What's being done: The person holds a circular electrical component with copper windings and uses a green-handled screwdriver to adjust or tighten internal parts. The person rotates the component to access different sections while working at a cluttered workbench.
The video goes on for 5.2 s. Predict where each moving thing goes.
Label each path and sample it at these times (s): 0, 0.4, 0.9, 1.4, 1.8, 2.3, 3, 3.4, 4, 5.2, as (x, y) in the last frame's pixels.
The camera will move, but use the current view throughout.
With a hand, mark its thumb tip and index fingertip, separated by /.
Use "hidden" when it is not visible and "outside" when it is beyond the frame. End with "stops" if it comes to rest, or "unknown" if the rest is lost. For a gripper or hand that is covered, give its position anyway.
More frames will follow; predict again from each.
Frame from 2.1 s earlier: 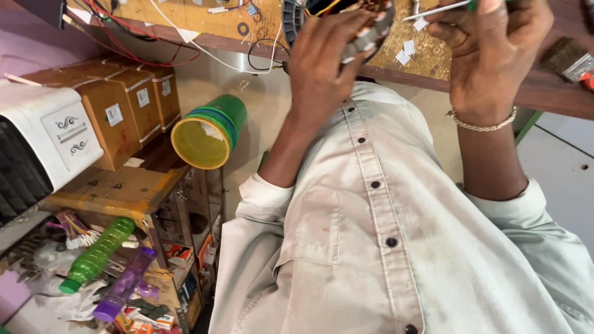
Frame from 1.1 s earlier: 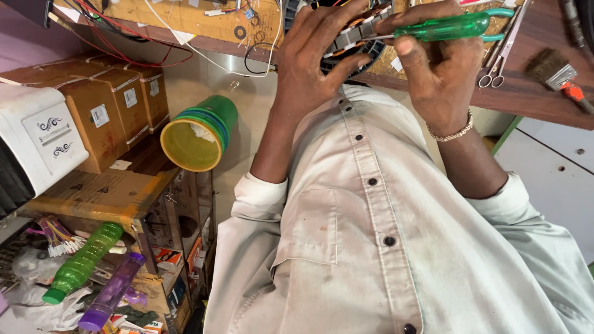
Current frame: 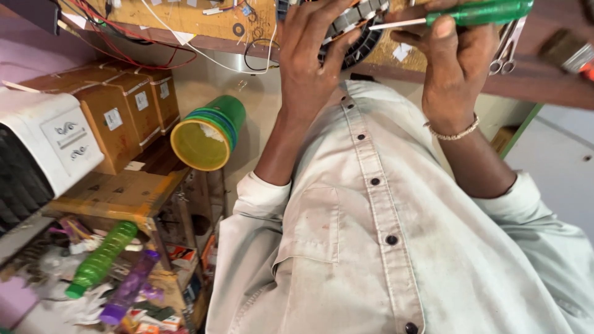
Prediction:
circular motor stator with copper windings: (351, 17) (350, 29) (347, 34) (349, 33) (352, 27) (352, 30) (350, 29) (345, 31) (347, 37) (353, 28)
green-handled screwdriver: (451, 17) (433, 15) (432, 15) (432, 24) (404, 59) (451, 58) (413, 42) (406, 11) (441, 10) (409, 52)
left hand: (356, 32)/outside (359, 42)/(340, 1) (361, 48)/(351, 13) (354, 47)/(355, 13) (354, 44)/(356, 9) (357, 53)/(348, 25) (359, 62)/(356, 33) (353, 61)/(353, 32) (346, 52)/(338, 20) (359, 52)/(341, 11)
right hand: (447, 23)/(438, 13) (441, 21)/(426, 7) (444, 21)/(430, 8) (421, 33)/(413, 18) (385, 61)/(388, 44) (424, 65)/(426, 42) (387, 53)/(396, 29) (397, 15)/(396, 5) (463, 11)/outside (377, 65)/(389, 39)

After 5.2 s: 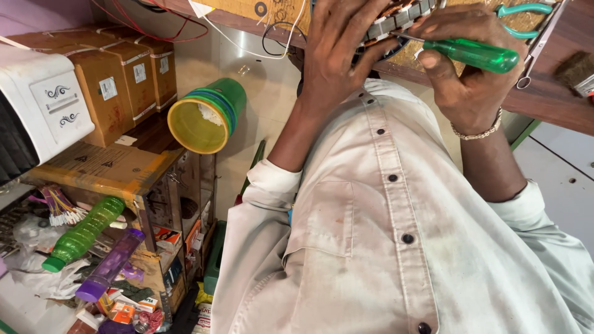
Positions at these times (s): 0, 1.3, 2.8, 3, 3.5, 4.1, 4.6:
circular motor stator with copper windings: (392, 19) (393, 31) (390, 22) (396, 21) (411, 2) outside (406, 11)
green-handled screwdriver: (455, 49) (477, 65) (487, 11) (502, 14) (492, 4) (473, 42) (549, 19)
left hand: (393, 45)/outside (395, 53)/(390, 9) (395, 42)/(391, 6) (397, 47)/(392, 7) (407, 25)/outside (414, 23)/outside (395, 32)/outside
right hand: (420, 59)/(433, 34) (436, 65)/(450, 52) (491, 29)/(475, 9) (494, 37)/(475, 5) (502, 16)/outside (452, 38)/(460, 23) (552, 29)/(534, 9)

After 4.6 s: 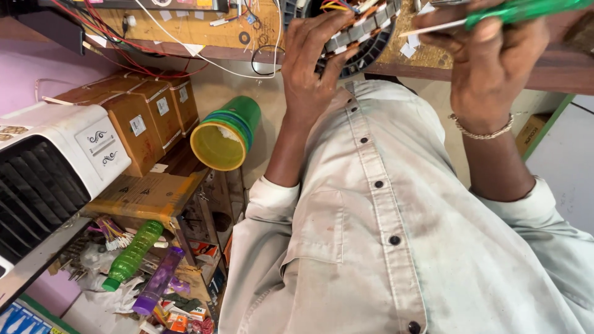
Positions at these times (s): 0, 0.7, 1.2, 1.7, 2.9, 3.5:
circular motor stator with copper windings: (356, 28) (344, 48) (341, 46) (337, 47) (342, 43) (341, 37)
green-handled screwdriver: (487, 18) (428, 44) (420, 51) (402, 30) (384, 18) (415, 13)
left hand: (353, 47)/(343, 17) (356, 70)/(335, 36) (357, 66)/(342, 35) (358, 65)/(347, 29) (356, 59)/(346, 27) (356, 72)/(348, 42)
right hand: (487, 29)/(474, 8) (404, 62)/(415, 26) (393, 67)/(406, 41) (376, 53)/(376, 35) (375, 32)/(390, 14) (428, 15)/(420, 1)

